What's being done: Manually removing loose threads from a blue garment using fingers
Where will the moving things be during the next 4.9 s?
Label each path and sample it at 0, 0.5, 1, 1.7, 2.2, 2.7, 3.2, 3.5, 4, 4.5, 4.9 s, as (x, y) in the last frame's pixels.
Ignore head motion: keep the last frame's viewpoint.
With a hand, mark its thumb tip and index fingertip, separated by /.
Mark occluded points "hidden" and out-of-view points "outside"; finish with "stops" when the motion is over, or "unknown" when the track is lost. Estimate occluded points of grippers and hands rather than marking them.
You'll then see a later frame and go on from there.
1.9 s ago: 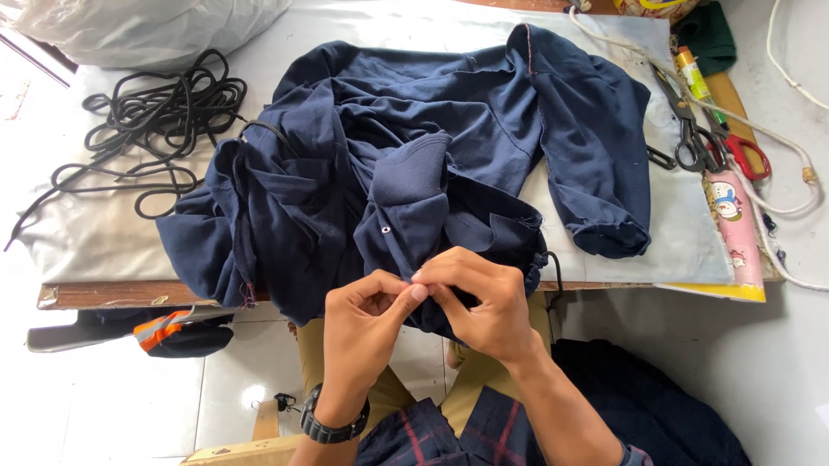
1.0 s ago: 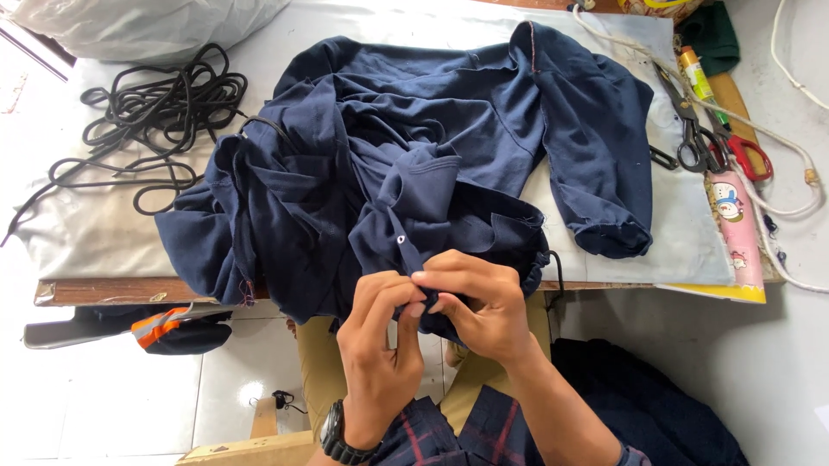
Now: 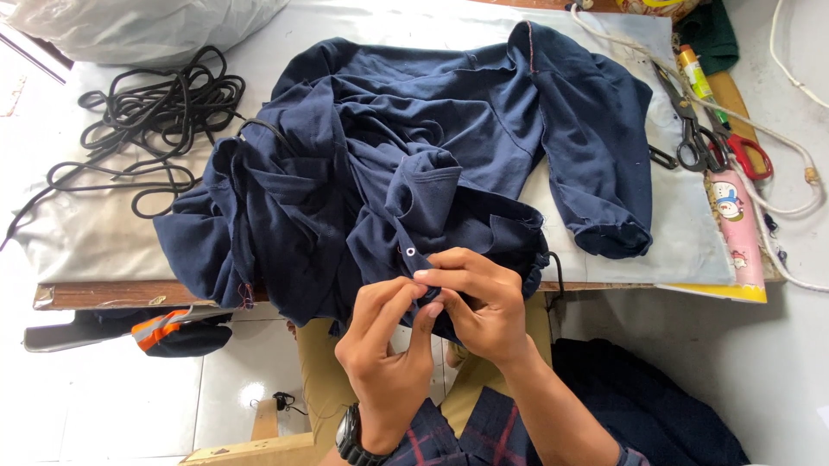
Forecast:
left hand: (429, 297)/(424, 290) (437, 294)/(431, 269) (443, 294)/(440, 278) (431, 281)/(431, 288) (436, 275)/(432, 261) (434, 278)/(425, 266) (433, 288)/(429, 276) (433, 300)/(428, 282) (430, 305)/(432, 297) (435, 288)/(431, 276) (430, 284)/(437, 265)
right hand: (440, 291)/(422, 274) (450, 273)/(441, 284) (452, 275)/(441, 275) (448, 282)/(443, 279) (441, 284)/(441, 286) (438, 285)/(437, 285) (434, 286)/(433, 291) (433, 291)/(428, 294) (443, 300)/(436, 311) (439, 293)/(435, 284) (447, 283)/(446, 271)

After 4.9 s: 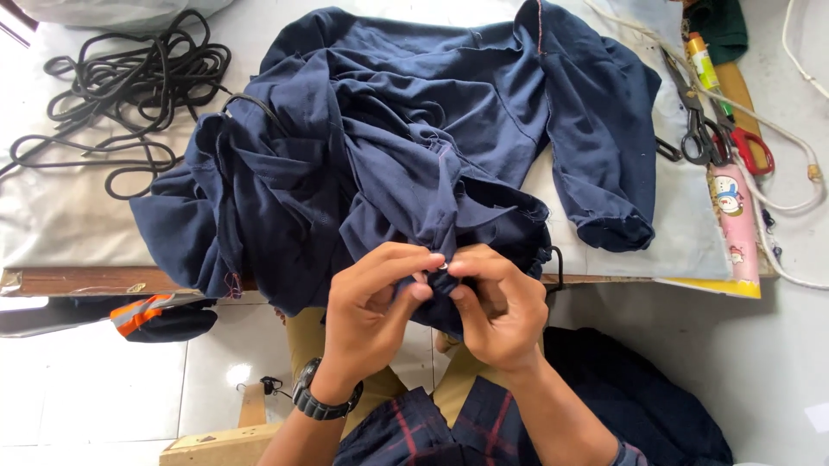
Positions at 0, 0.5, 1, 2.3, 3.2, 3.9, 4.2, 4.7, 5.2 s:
left hand: (435, 280)/(442, 260) (441, 294)/(447, 274) (449, 300)/(437, 286) (445, 304)/(434, 297) (453, 294)/(445, 296) (450, 292)/(445, 288) (458, 286)/(443, 281) (453, 295)/(453, 300) (447, 283)/(437, 294)
right hand: (452, 279)/(450, 266) (461, 285)/(449, 261) (459, 302)/(444, 279) (453, 303)/(450, 295) (461, 303)/(458, 295) (449, 299)/(458, 289) (448, 302)/(463, 282) (451, 328)/(473, 300) (443, 303)/(454, 289)

